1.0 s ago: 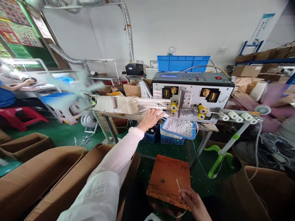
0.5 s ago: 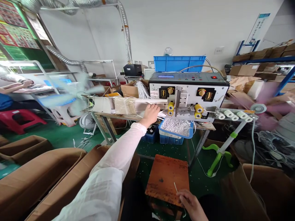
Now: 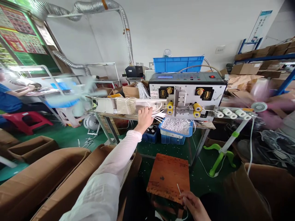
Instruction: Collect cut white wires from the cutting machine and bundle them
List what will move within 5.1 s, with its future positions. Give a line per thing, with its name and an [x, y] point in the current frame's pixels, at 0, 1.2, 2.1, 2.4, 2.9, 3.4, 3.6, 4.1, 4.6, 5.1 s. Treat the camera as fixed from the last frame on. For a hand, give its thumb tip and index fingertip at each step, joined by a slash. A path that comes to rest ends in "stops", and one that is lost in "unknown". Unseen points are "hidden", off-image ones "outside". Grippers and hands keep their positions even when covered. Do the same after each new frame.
bundle of cut white wires: [145, 110] [156, 152] [151, 192] [147, 193] [149, 195] [149, 196] [151, 194] [151, 185] [153, 187] [147, 180]
single white wire: [182, 200] hidden [175, 132] [181, 133] [170, 129] [186, 122] [191, 125] stops
left hand: [152, 116]/[152, 108] [183, 198]/[179, 197] [153, 172]/[150, 182] [149, 174]/[146, 185] [152, 176]/[148, 187] [151, 176]/[147, 188] [153, 176]/[149, 186] [155, 165]/[151, 174] [158, 170]/[160, 168] [143, 158]/[145, 161]

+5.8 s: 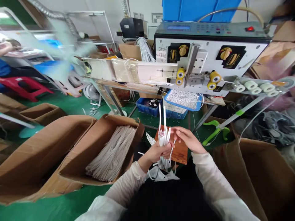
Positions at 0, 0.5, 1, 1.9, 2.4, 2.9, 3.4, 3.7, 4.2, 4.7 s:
bundle of cut white wires: [164, 153] [164, 156] [158, 148] [164, 140] [163, 140] [141, 148] [138, 150] [137, 149] [137, 151] [142, 143]
small bunch of white wires: hidden hidden hidden hidden hidden [154, 83] [154, 83] [153, 82] [152, 81] [152, 120]
left hand: [170, 145]/[173, 148] [172, 154]/[178, 151] [159, 132]/[160, 139] unknown
right hand: [177, 132]/[170, 129] [170, 121]/[168, 126] [181, 129]/[178, 132] [169, 122]/[172, 128] [171, 113]/[170, 116] [164, 93]/[166, 92] [164, 86]/[165, 87] [165, 83]/[166, 84] [166, 76]/[164, 77] [149, 132]/[148, 141]

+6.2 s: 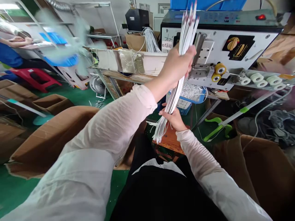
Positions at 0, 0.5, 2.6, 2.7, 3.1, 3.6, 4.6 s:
bundle of cut white wires: [178, 83] [187, 81] [163, 154] [163, 153] [163, 144] [162, 145] [154, 142]
left hand: [186, 47]/[193, 57] [201, 28]/[207, 33] [184, 147]/[182, 137] [185, 145]/[181, 141] [172, 135]/[171, 136] [171, 135]/[172, 136] [159, 129]/[159, 135]
right hand: [160, 113]/[162, 107] [168, 124]/[169, 125] [171, 131]/[175, 137] unknown

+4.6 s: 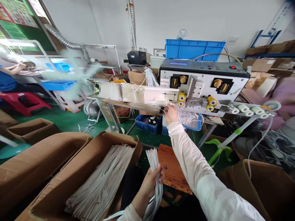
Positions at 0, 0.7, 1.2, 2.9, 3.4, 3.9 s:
bundle of cut white wires: [156, 183] [152, 180] [161, 186] [161, 165] [177, 113] [181, 112]
small bunch of white wires: [159, 104] [165, 165] [173, 184] hidden hidden hidden
left hand: [161, 165]/[161, 171] [159, 159]/[160, 165] [166, 163]/[168, 164] [176, 134]/[170, 141] unknown
right hand: [168, 103]/[169, 104] [164, 158]/[165, 166] [163, 153]/[161, 155] [168, 157]/[163, 146] [160, 161]/[160, 156] [178, 153]/[178, 159]

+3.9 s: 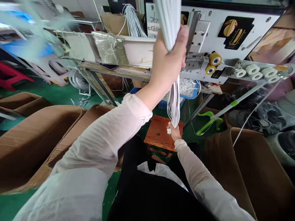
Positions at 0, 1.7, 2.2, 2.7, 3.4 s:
bundle of cut white wires: [173, 74] [153, 153] [143, 145] [133, 149] [149, 147]
small bunch of white wires: hidden [148, 65] [148, 65] [151, 93] [156, 145]
right hand: [169, 122]/[169, 127] [158, 145]/[167, 148] [152, 81]/[152, 79] unknown

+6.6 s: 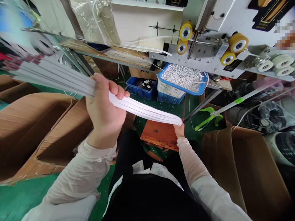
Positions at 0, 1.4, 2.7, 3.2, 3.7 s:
bundle of cut white wires: [113, 99] [145, 165] [152, 147] [136, 140] [119, 148]
left hand: [102, 68]/[109, 89] [87, 166]/[87, 164] [157, 163]/[156, 155] [144, 157]/[144, 160] [128, 146]/[131, 146]
right hand: [173, 122]/[173, 120] [178, 143]/[178, 148] [156, 127]/[150, 130] [150, 108]/[153, 104] [215, 82]/[213, 82]

